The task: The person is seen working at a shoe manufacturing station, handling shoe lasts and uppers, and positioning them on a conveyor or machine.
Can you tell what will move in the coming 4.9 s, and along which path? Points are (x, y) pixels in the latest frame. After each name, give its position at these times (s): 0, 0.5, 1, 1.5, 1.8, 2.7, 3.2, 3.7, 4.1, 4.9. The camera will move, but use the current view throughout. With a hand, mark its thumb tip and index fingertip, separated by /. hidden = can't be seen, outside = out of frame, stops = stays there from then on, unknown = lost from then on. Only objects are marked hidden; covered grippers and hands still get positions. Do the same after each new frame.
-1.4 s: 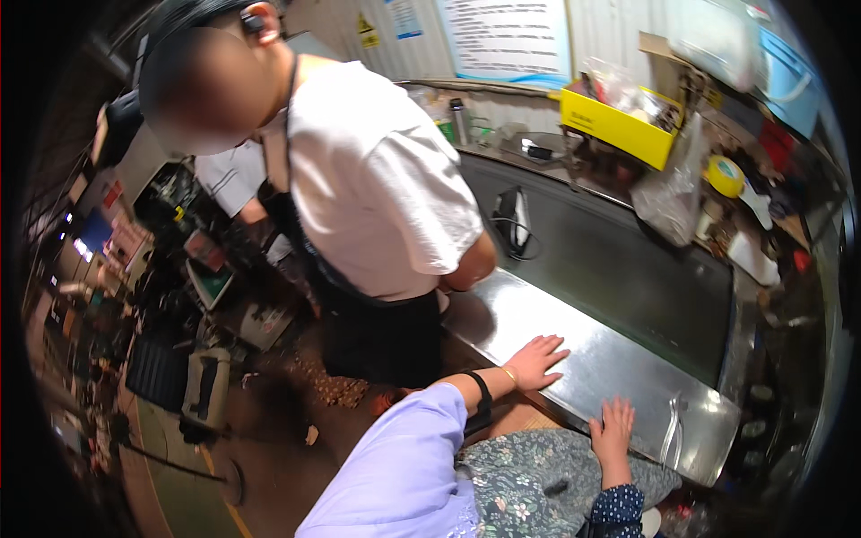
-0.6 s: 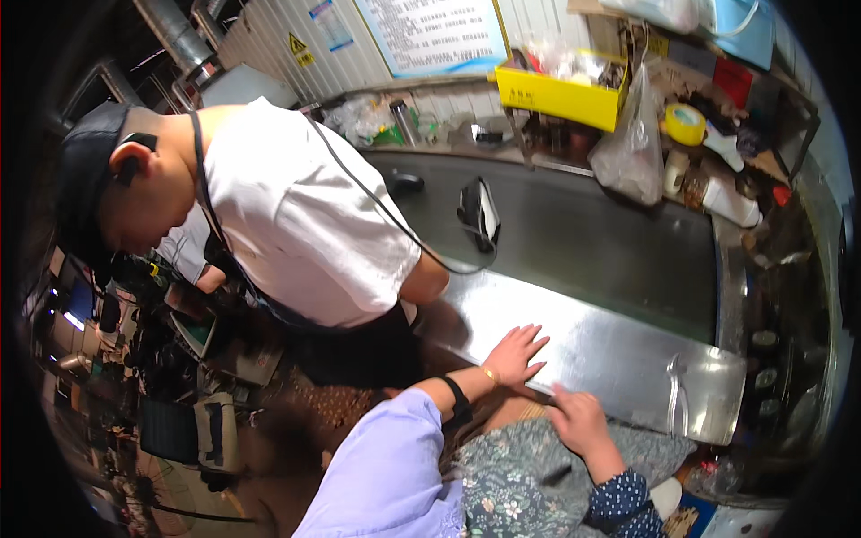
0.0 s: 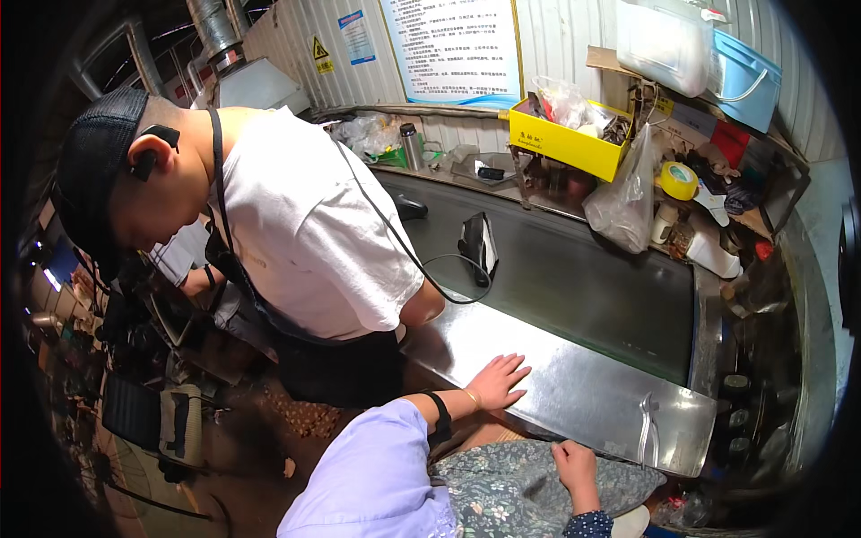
black shoe upper on a last with white insole: (479, 247) (479, 247) (479, 247) (479, 247) (479, 247) (571, 281) (667, 489) (617, 514) (615, 512) (636, 529)
left hand: (522, 392)/(527, 368) (523, 390)/(527, 366) (522, 391)/(527, 367) (523, 392)/(528, 367) (522, 392)/(528, 368) (548, 302)/(549, 310) (603, 519)/(636, 474) (626, 503)/(653, 469) (631, 499)/(656, 467) (621, 498)/(631, 480)
right hand: (556, 448)/(562, 453) (563, 446)/(567, 449) (564, 446)/(567, 449) (562, 448)/(565, 450) (562, 448)/(565, 451) (594, 492)/(595, 487) (686, 497)/(690, 485) (646, 493)/(654, 478) (627, 507)/(632, 496) (604, 511)/(605, 518)

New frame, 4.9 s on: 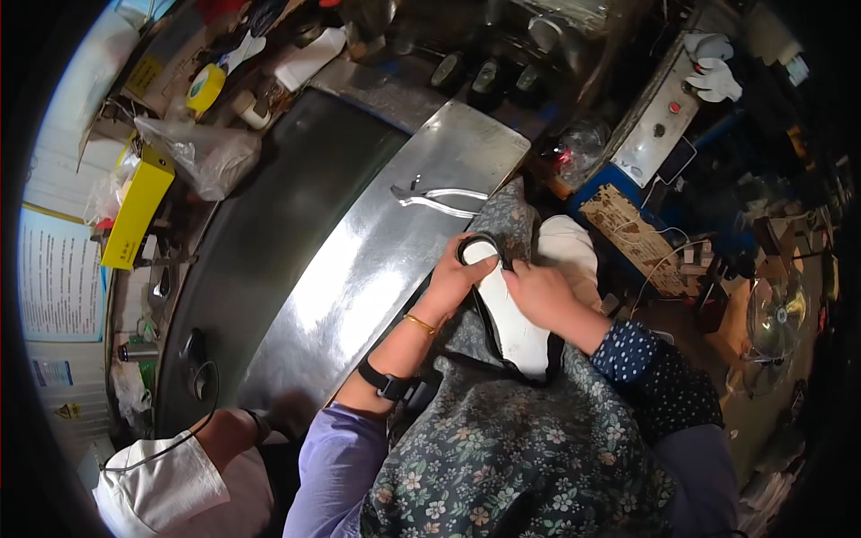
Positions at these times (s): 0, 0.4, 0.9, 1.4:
black shoe upper on a last with white insole: (510, 312) (501, 308) (467, 299) (408, 319)
left hand: (497, 261)/(482, 238) (466, 244)/(479, 229) (460, 274)/(459, 263) (402, 267)/(432, 258)
right hand: (511, 280)/(524, 275) (524, 288)/(518, 266) (500, 272)/(498, 255) (465, 268)/(453, 247)

